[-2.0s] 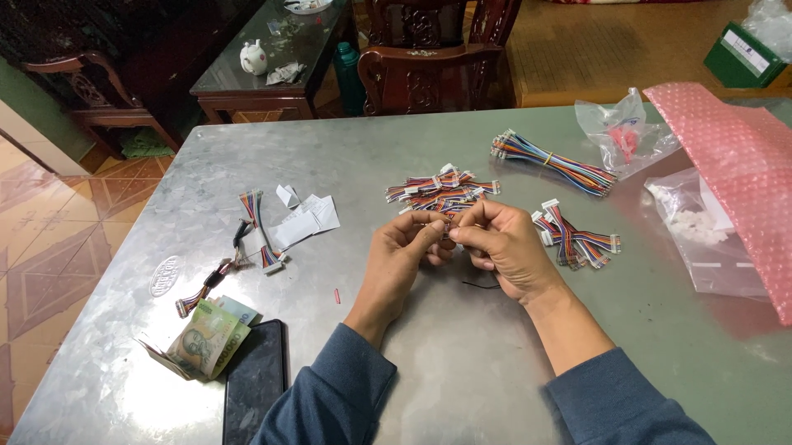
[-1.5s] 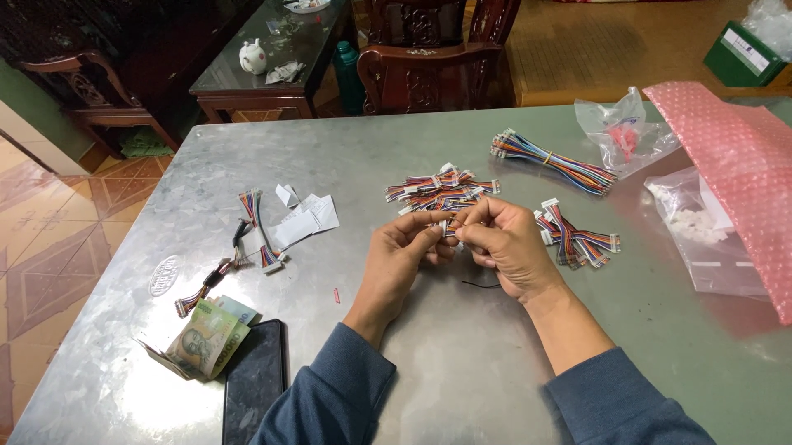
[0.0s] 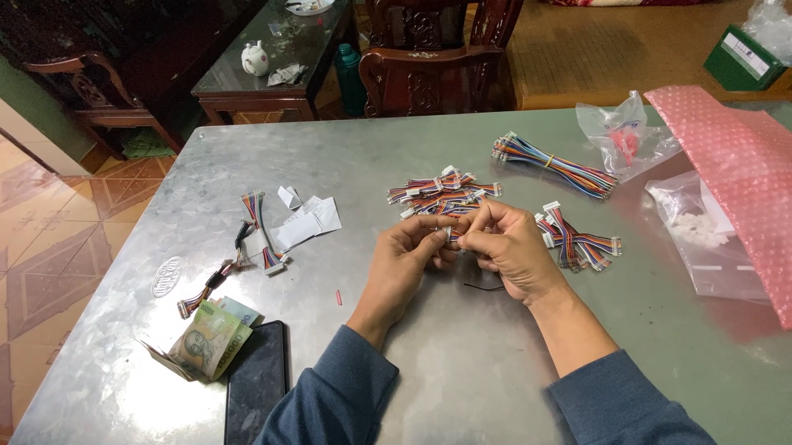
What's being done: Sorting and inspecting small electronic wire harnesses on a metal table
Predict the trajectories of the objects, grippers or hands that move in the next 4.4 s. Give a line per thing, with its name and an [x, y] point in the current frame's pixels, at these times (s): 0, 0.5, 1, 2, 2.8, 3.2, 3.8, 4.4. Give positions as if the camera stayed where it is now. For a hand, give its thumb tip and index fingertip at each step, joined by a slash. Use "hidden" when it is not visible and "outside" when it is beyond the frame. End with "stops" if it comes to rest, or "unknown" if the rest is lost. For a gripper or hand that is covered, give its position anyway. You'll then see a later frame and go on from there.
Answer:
multicolored wire harness with white connectors: [457, 232] [456, 235] [539, 212] [570, 240] stops
multicolored wire harness with white connectors: hidden hidden [493, 233] [488, 243] [461, 215] [471, 223] [484, 223] [499, 213]
left hand: [445, 231]/[454, 216] [444, 232]/[456, 220] [415, 222]/[421, 212] [420, 233]/[419, 226] [454, 245]/[460, 244] [451, 254]/[458, 258] [458, 248]/[469, 255] [453, 253]/[459, 237]
right hand: [460, 246]/[472, 242] [453, 243]/[467, 240] [526, 205]/[535, 203] [487, 236]/[480, 228] [447, 234]/[452, 231] [454, 231]/[463, 238] [475, 210]/[483, 230] [492, 206]/[495, 208]

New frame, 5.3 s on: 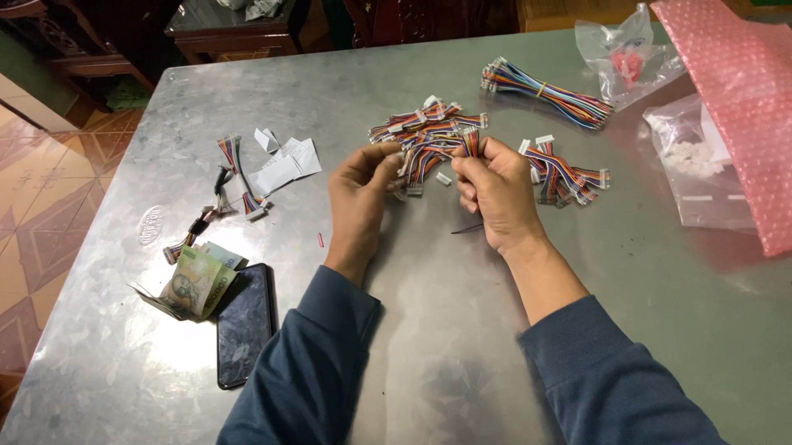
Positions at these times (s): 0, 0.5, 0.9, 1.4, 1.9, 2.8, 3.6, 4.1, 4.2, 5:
multicolored wire harness with white connectors: [471, 143] [460, 149] [457, 155] [457, 158] [450, 160] [443, 159] [454, 159] [444, 163] [441, 163] [449, 159]
small white connector housing: [402, 157] [414, 168] [427, 167] [429, 171] [417, 164] [426, 164] [426, 169] stops
left hand: [398, 156]/[398, 148] [416, 169]/[418, 157] [421, 165]/[426, 160] [422, 168]/[428, 159] [411, 166]/[421, 150] [418, 164]/[424, 157] [423, 175]/[430, 150] [420, 176]/[429, 152] [419, 175]/[426, 154] [426, 179]/[430, 155]
right hand: [453, 160]/[454, 156] [440, 165]/[447, 160] [433, 170]/[441, 164] [426, 173]/[439, 166] [426, 173]/[434, 169] [427, 175]/[433, 172] [432, 176]/[442, 170] [425, 176]/[435, 173] [424, 177]/[433, 173] [435, 174]/[442, 170]

